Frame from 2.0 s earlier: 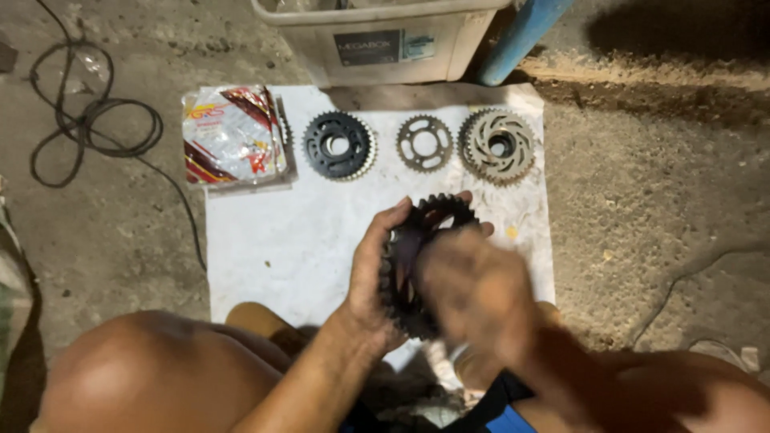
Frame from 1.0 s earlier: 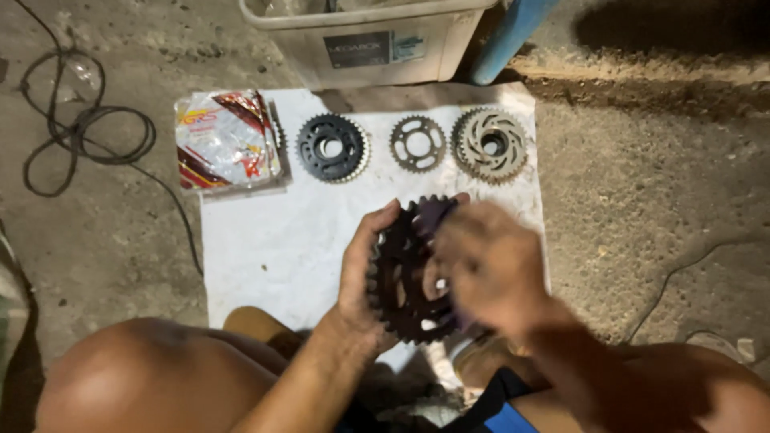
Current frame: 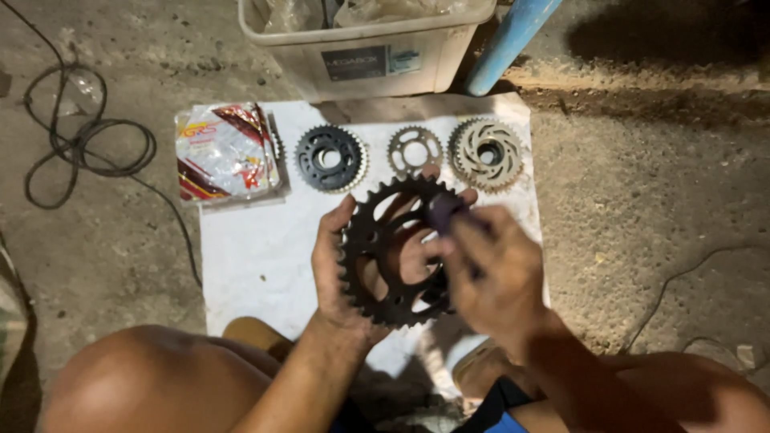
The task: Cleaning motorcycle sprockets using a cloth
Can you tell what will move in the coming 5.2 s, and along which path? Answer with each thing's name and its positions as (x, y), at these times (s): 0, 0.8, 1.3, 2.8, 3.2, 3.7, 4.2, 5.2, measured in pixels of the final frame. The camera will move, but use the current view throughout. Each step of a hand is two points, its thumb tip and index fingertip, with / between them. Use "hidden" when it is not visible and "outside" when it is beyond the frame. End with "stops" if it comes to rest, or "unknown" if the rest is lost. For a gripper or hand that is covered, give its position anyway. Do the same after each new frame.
black motorcycle sprocket: (402, 250) (400, 266) (408, 222) (417, 256) (418, 259) (406, 250) (391, 268) (409, 277)
purple cloth: (450, 219) (430, 310) (458, 319) (414, 231) (435, 235) (448, 255) (430, 252) (433, 283)
left hand: (353, 207)/(419, 189) (394, 206)/(373, 175) (345, 201)/(391, 203) (381, 224)/(430, 189) (392, 225)/(432, 203) (376, 212)/(428, 193) (382, 223)/(421, 229) (408, 225)/(456, 219)
right hand: (440, 241)/(441, 226) (383, 324)/(402, 286) (479, 250)/(451, 265) (418, 254)/(414, 249) (433, 237)/(430, 233) (433, 286)/(435, 194) (416, 258)/(422, 219) (423, 271)/(435, 251)

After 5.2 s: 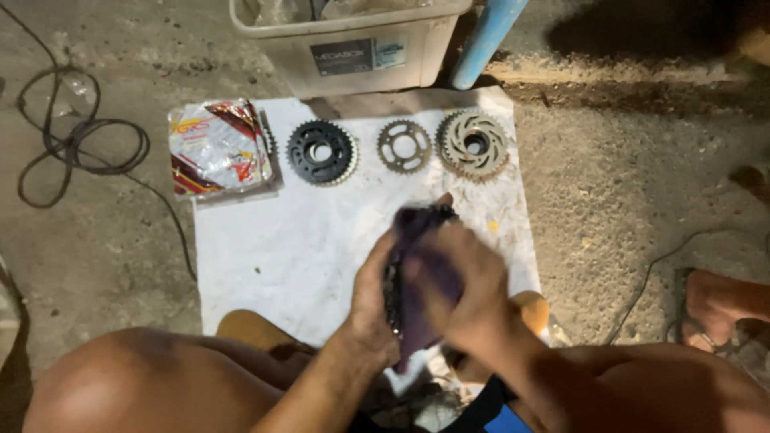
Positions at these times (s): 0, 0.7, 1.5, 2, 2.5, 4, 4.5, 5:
black motorcycle sprocket: (399, 274) (413, 287) (403, 274) (415, 272) (407, 271) (414, 266) (404, 263) (408, 250)
purple cloth: (423, 279) (443, 267) (433, 267) (465, 252) (454, 253) (465, 216) (437, 232) (411, 295)
left hand: (397, 222)/(445, 215) (407, 228)/(447, 232) (397, 228)/(439, 215) (394, 226)/(453, 200) (383, 223)/(440, 195) (378, 231)/(424, 229) (367, 227)/(419, 219) (369, 215)/(422, 214)
right hand: (414, 268)/(425, 247) (427, 245)/(432, 226) (420, 243)/(429, 223) (458, 209)/(462, 198) (441, 235)/(450, 216) (446, 202)/(453, 193) (422, 232)/(423, 221) (389, 306)/(393, 291)

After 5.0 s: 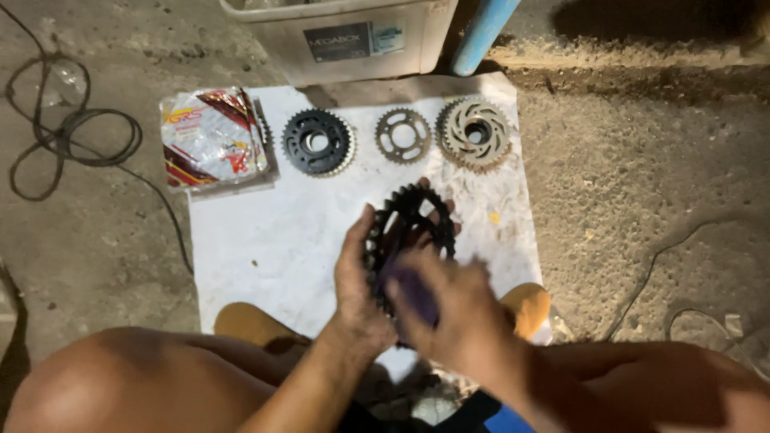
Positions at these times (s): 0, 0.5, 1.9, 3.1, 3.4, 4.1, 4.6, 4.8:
black motorcycle sprocket: (408, 247) (422, 259) (370, 226) (360, 228) (373, 239) (378, 235) (373, 236) (369, 233)
purple cloth: (410, 292) (402, 320) (431, 257) (408, 283) (423, 258) (405, 276) (413, 257) (424, 265)
left hand: (368, 210)/(422, 210) (392, 221)/(425, 243) (283, 215)/(377, 161) (296, 217)/(372, 142) (319, 230)/(387, 156) (331, 232)/(378, 160) (316, 226)/(382, 156) (308, 217)/(381, 155)
right hand: (388, 303)/(392, 288) (387, 314)/(385, 299) (421, 258)/(420, 239) (406, 286)/(406, 266) (421, 277)/(419, 250) (400, 282)/(396, 271) (414, 270)/(405, 250) (421, 266)/(411, 243)

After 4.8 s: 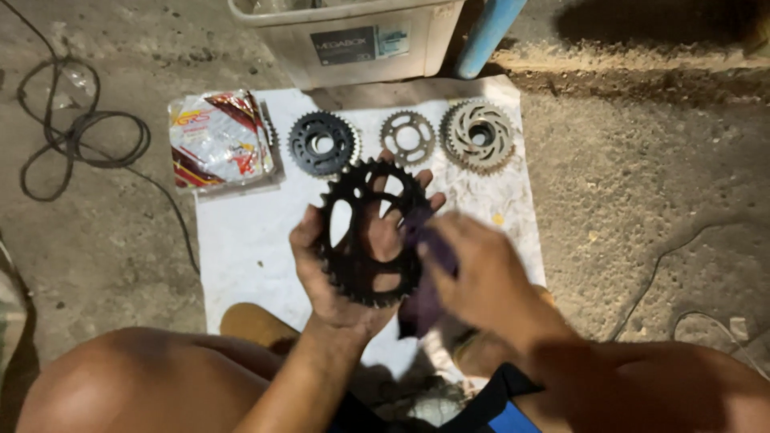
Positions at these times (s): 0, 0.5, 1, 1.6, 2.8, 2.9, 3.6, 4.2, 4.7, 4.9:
black motorcycle sprocket: (374, 232) (363, 226) (356, 226) (354, 225) (366, 227) (353, 228) (370, 222) (363, 224) stops
purple cloth: (428, 265) (412, 274) (386, 297) (387, 293) (451, 266) (438, 284) (403, 272) (419, 269) (421, 268) (430, 255)
left hand: (313, 215)/(386, 154) (300, 218)/(358, 147) (290, 216)/(343, 150) (293, 221)/(343, 146) (292, 183)/(382, 163) (270, 179)/(370, 152) (283, 199)/(380, 174) (297, 214)/(374, 143) (306, 210)/(374, 155) (300, 201)/(373, 167)
right hand: (424, 265)/(415, 243) (405, 280)/(402, 262) (382, 307)/(378, 282) (393, 304)/(384, 280) (439, 225)/(439, 240) (419, 238)/(416, 243) (406, 278)/(400, 261) (417, 265)/(414, 242) (411, 268)/(410, 253) (422, 253)/(415, 236)

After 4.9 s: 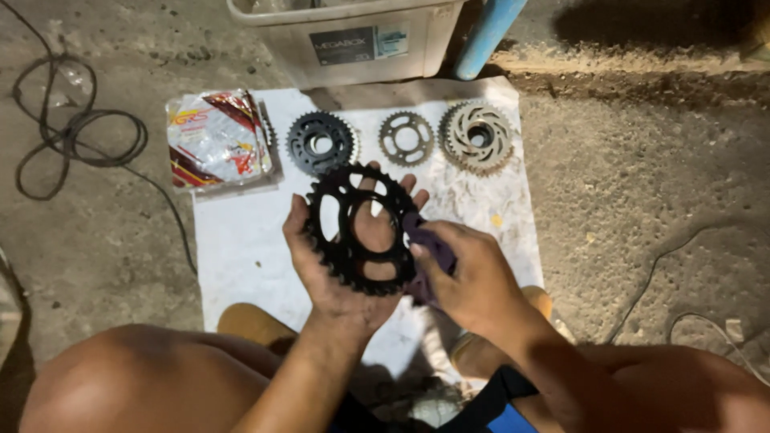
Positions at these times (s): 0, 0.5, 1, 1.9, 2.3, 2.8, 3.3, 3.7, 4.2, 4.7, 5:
black motorcycle sprocket: (365, 229) (365, 237) (374, 238) (359, 238) (337, 241) (350, 235) (367, 238) (375, 243) (372, 238) (365, 236) (362, 238)
purple cloth: (428, 255) (428, 269) (419, 270) (443, 279) (412, 281) (415, 268) (444, 281) (434, 271) (427, 271) (386, 314) (392, 307)
left hand: (299, 201)/(372, 168) (296, 208)/(374, 171) (316, 209)/(394, 174) (270, 205)/(365, 166) (272, 205)/(363, 160) (286, 203)/(374, 160) (305, 207)/(387, 160) (319, 212)/(388, 156) (319, 216)/(389, 155) (315, 214)/(379, 155) (306, 206)/(379, 155)
right hand: (420, 254)/(413, 237) (416, 281)/(416, 268) (413, 283)/(411, 262) (425, 251)/(429, 249) (413, 313)/(413, 282) (405, 275)/(415, 258) (423, 274)/(426, 269) (420, 266)/(424, 253) (406, 283)/(413, 273) (382, 324)/(394, 312) (385, 303)/(399, 302)

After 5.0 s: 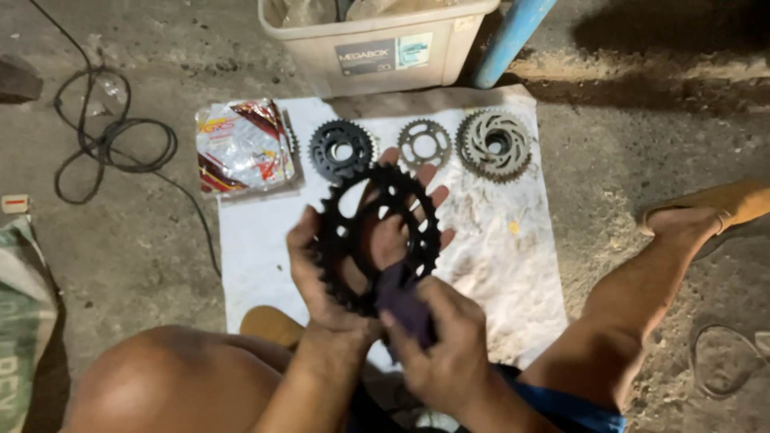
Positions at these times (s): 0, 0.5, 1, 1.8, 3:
black motorcycle sprocket: (377, 238) (386, 243) (458, 242) (444, 261) (436, 262)
purple cloth: (404, 307) (467, 278) (486, 305) (516, 240) (461, 293)
left hand: (324, 207)/(393, 159) (314, 192)/(396, 159) (409, 205)/(388, 170) (392, 197)/(457, 235) (416, 211)/(455, 217)
right hand: (398, 302)/(411, 302) (476, 233)/(455, 235) (491, 260)/(493, 259) (493, 225)/(513, 216) (436, 253)/(436, 253)

